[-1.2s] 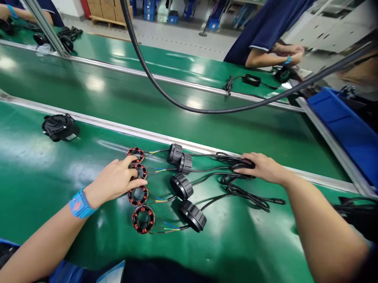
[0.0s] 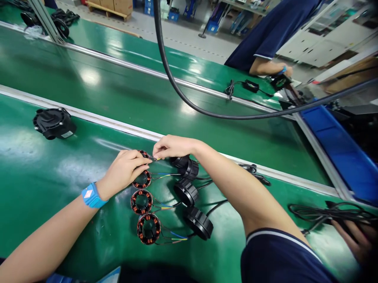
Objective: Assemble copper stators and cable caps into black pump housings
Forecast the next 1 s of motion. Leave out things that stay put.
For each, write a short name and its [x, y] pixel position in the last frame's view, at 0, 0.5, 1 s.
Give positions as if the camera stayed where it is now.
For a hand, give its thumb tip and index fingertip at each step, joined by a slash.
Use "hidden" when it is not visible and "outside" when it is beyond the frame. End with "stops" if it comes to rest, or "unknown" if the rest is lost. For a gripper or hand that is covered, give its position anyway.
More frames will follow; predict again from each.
copper-wound stator ring: [142, 158] [140, 160] [132, 176]
left hand: [148, 167]/[151, 162] [144, 163]/[145, 160] outside/[174, 10]
right hand: [154, 157]/[156, 160] [161, 146]/[158, 145] unknown

